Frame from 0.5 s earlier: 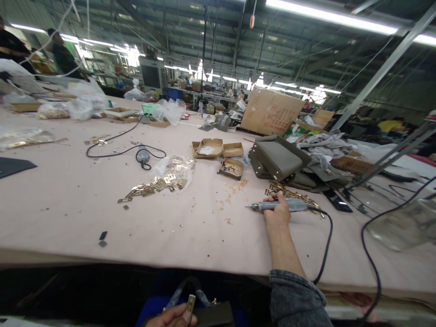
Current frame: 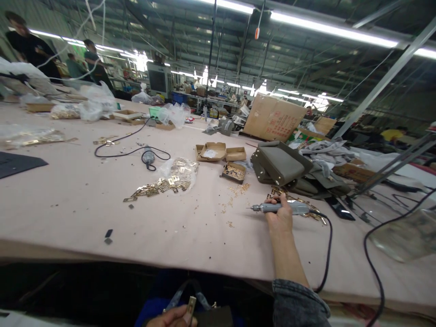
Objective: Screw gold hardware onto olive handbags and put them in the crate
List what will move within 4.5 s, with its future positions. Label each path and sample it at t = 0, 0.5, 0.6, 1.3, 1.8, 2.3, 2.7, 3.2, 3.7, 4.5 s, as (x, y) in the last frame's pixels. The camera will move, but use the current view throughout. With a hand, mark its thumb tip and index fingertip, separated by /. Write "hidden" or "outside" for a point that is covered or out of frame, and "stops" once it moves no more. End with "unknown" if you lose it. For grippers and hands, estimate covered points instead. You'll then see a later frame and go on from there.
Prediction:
grey electric screwdriver: (283, 208) (279, 219) (278, 232) (238, 300) (226, 310) (206, 313) outside (295, 306) (320, 282) (280, 207)
gold metal clasp: hidden (190, 308) (192, 309) (190, 323) (188, 326) outside outside (192, 318) (197, 301) (200, 302)
right hand: (281, 193)/(282, 198) (278, 201)/(279, 206) (274, 214)/(276, 219) (220, 283)/(219, 292) (195, 303)/(198, 311) outside outside (291, 306)/(286, 303) (315, 274)/(306, 270) (279, 191)/(280, 198)

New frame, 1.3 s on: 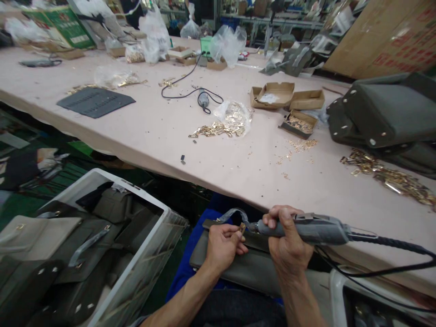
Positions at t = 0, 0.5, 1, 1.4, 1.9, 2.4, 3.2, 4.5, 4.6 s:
grey electric screwdriver: (303, 229) (290, 231) (270, 225) (274, 236) (410, 259) outside (370, 169) (365, 169) (366, 169)
olive handbag: (242, 259) (241, 260) (239, 261) (240, 266) (239, 261) (243, 257) (256, 241) (256, 237) (256, 237)
gold metal clasp: (242, 228) (241, 229) (240, 235) (240, 239) (243, 226) (245, 219) stops
left hand: (247, 229)/(244, 232) (247, 230)/(245, 235) (246, 234)/(244, 241) (246, 237)/(245, 249) (245, 233)/(249, 229) (243, 230)/(243, 218) (256, 223)/(249, 224) (254, 219)/(248, 221) (254, 219)/(248, 221)
right hand: (283, 211)/(281, 217) (258, 216)/(259, 222) (238, 223)/(246, 235) (241, 244)/(249, 248) (407, 257)/(386, 252) outside/(431, 237) (380, 148)/(375, 158) (375, 152)/(369, 158) (377, 151)/(369, 158)

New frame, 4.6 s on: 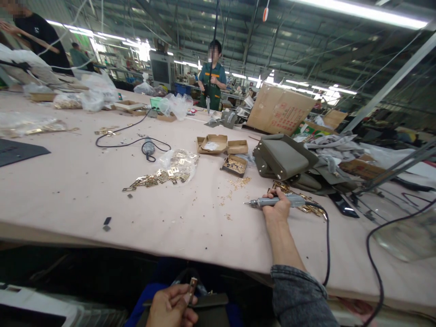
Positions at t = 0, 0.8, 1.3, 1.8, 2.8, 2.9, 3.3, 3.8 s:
grey electric screwdriver: (279, 201) (281, 201) (272, 267) (223, 302) outside outside (285, 234) (274, 232)
olive handbag: (203, 312) (204, 311) outside outside outside outside outside outside
gold metal clasp: (193, 285) (194, 283) (191, 292) (190, 294) (189, 300) (189, 300) (188, 303) (187, 299)
left hand: (198, 286)/(195, 290) (196, 287)/(194, 288) (194, 294)/(197, 292) (190, 297)/(194, 293) unknown
right hand: (280, 187)/(278, 192) (280, 187)/(281, 192) (263, 250)/(266, 257) (201, 291)/(204, 292) outside outside (268, 222)/(277, 228) (283, 248)/(289, 242)

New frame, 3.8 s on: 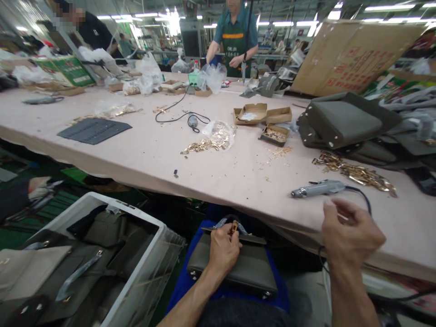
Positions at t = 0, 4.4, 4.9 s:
olive handbag: hidden (105, 225) (126, 237)
left hand: (238, 230)/(241, 234) (125, 218)/(115, 219) unknown

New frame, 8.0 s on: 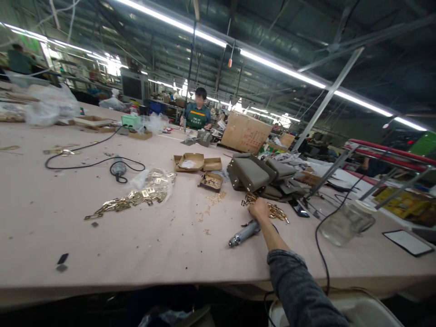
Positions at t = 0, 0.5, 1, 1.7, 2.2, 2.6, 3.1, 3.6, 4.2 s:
gold metal clasp: hidden (245, 207) (224, 253) outside outside outside outside outside outside
right hand: (252, 208)/(255, 206) (246, 212)/(247, 211) (226, 256)/(225, 246) outside outside outside outside outside outside

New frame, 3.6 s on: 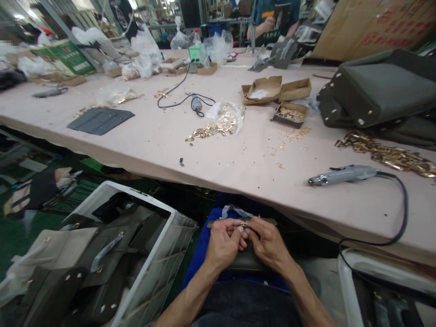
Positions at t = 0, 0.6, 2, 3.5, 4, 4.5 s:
olive handbag: (244, 252) (246, 257) (251, 256) (252, 233) stops
left hand: (245, 227)/(247, 228) (244, 226)/(246, 239) unknown
right hand: (249, 229)/(246, 237) (249, 224)/(254, 241) (256, 216)/(257, 229) (269, 179)/(275, 163) (259, 191)/(271, 174) (276, 184)/(292, 170)

